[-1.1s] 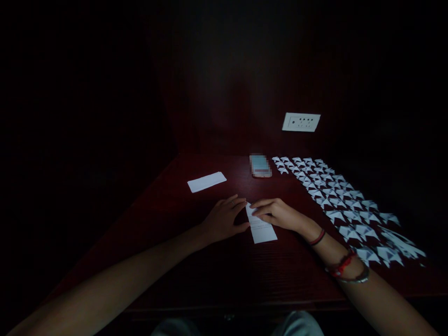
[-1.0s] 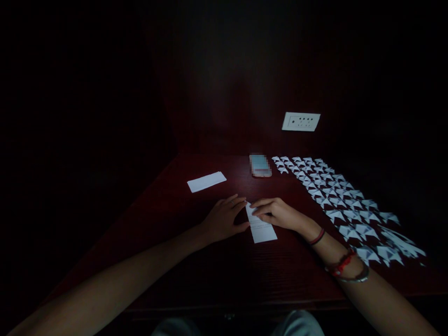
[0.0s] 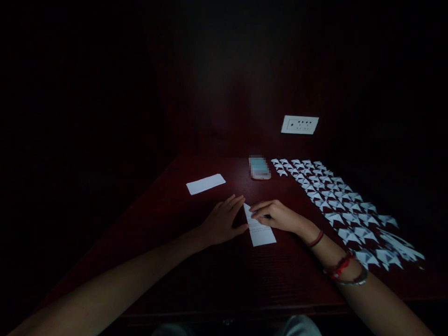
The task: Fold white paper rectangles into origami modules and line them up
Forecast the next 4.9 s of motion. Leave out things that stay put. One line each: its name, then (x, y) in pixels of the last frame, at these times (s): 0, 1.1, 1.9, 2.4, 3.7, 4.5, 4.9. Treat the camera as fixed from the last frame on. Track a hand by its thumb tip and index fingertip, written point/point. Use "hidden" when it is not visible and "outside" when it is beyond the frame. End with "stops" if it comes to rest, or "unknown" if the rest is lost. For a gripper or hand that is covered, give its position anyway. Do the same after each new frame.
left hand: (248, 227)/(246, 200) (249, 227)/(248, 206) (248, 226)/(248, 209) (247, 227)/(245, 210) (246, 226)/(248, 212) (248, 223)/(251, 209) (247, 223)/(251, 209)
right hand: (259, 218)/(251, 220) (259, 219)/(251, 220) (259, 219)/(252, 220) (259, 219)/(252, 221) (256, 212)/(248, 210) (259, 213)/(252, 212) (267, 216)/(264, 218)

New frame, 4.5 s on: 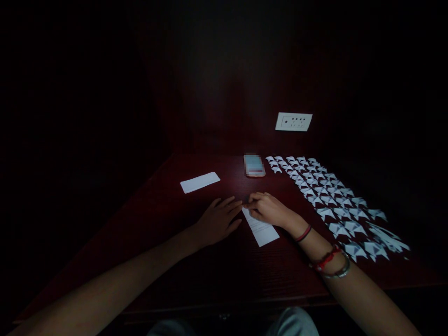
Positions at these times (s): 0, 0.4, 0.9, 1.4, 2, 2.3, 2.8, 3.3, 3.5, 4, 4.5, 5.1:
white folding paper: (261, 230) (261, 229) (252, 214) (251, 205) (250, 210) (248, 213) (245, 216) stops
left hand: (241, 221)/(245, 207) (240, 220)/(245, 207) (234, 214)/(233, 207) (240, 225)/(246, 215) (237, 231)/(249, 224) (236, 230)/(247, 224) (235, 229)/(246, 221) (235, 228)/(244, 216) (236, 228)/(245, 216) (235, 222)/(245, 214) stops
right hand: (252, 211)/(245, 210) (260, 213)/(258, 215) (267, 210)/(260, 208) (257, 206)/(259, 192) (258, 205)/(256, 194) (258, 205)/(251, 204) (260, 215)/(248, 216) (261, 217)/(250, 219) (263, 217)/(250, 220) (266, 216)/(249, 222) (266, 219)/(249, 223) (257, 212)/(246, 215)

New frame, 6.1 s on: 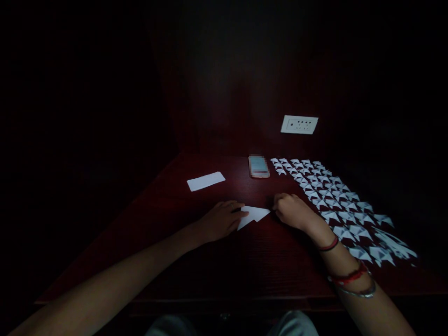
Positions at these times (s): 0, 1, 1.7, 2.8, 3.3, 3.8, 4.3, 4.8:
white folding paper: (252, 214) (247, 210) (249, 211) (247, 209) (247, 209) (250, 204) (247, 209) (248, 209)
left hand: (240, 221)/(249, 214) (240, 202)/(242, 204) (242, 205)/(246, 207) (239, 206)/(243, 206) (240, 207)/(244, 208) (225, 191)/(229, 192) (238, 204)/(241, 206) (243, 208)/(246, 207)
right hand: (276, 207)/(272, 209) (256, 203)/(254, 202) (255, 207)/(254, 210) (253, 208)/(249, 207) (253, 208)/(250, 210) (260, 203)/(258, 204) (255, 208)/(252, 205) (253, 208)/(249, 207)

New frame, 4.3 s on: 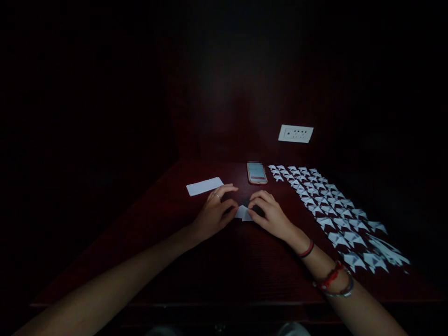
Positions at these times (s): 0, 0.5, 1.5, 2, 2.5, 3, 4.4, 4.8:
white folding paper: (244, 214) (245, 214) (252, 206) (243, 213) (249, 220) (248, 219) (246, 224) (246, 225)
left hand: (235, 209)/(238, 210) (240, 213)/(243, 212) (230, 204)/(233, 206) (229, 205)/(236, 201) (240, 226)/(245, 225) (245, 222)/(251, 208) (243, 222)/(249, 221) (243, 223)/(248, 222)
right hand: (251, 212)/(249, 210) (250, 212)/(246, 212) (263, 201)/(260, 201) (253, 219)/(251, 221) (258, 218)/(255, 209) (257, 218)/(254, 209) (261, 223)/(252, 224) (264, 230)/(255, 230)

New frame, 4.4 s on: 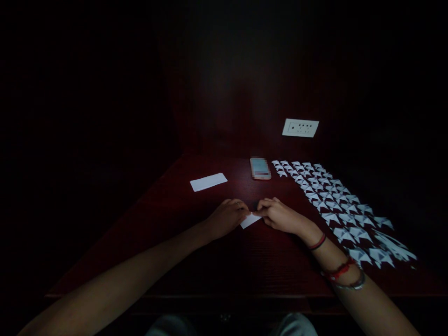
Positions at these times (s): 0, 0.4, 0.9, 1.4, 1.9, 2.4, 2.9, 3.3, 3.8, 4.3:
left hand: (247, 217)/(253, 216) (247, 218)/(253, 217) (246, 220)/(256, 217) (246, 220)/(256, 215) (244, 219)/(253, 215) (245, 220)/(250, 215) (244, 220)/(245, 215) (246, 221)/(246, 214) (249, 224)/(252, 216) (253, 227)/(255, 219)
right hand: (265, 218)/(256, 219) (269, 225)/(259, 225) (271, 224)/(266, 227) (266, 219)/(255, 217) (274, 220)/(271, 224) (263, 218)/(255, 219) (272, 220)/(270, 225) (256, 216)/(252, 212) (257, 210)/(254, 212) (256, 210)/(257, 212)

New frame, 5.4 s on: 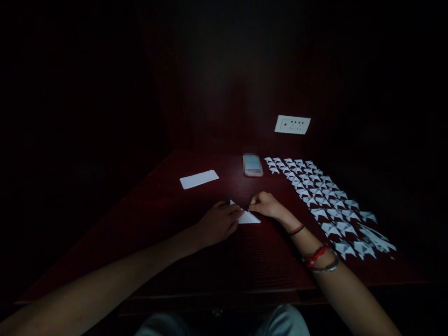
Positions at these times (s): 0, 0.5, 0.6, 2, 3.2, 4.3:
narrow white paper scrap: hidden hidden hidden (251, 207) (279, 192) hidden
left hand: (238, 222)/(246, 214) (239, 223)/(247, 214) (238, 223)/(248, 214) (241, 231)/(250, 216) (252, 226)/(263, 206) (258, 205)/(266, 198)
right hand: (250, 208)/(252, 211) (252, 210)/(253, 213) (253, 209)/(254, 213) (255, 212)/(258, 215) (283, 199)/(285, 201) (307, 209)/(306, 212)

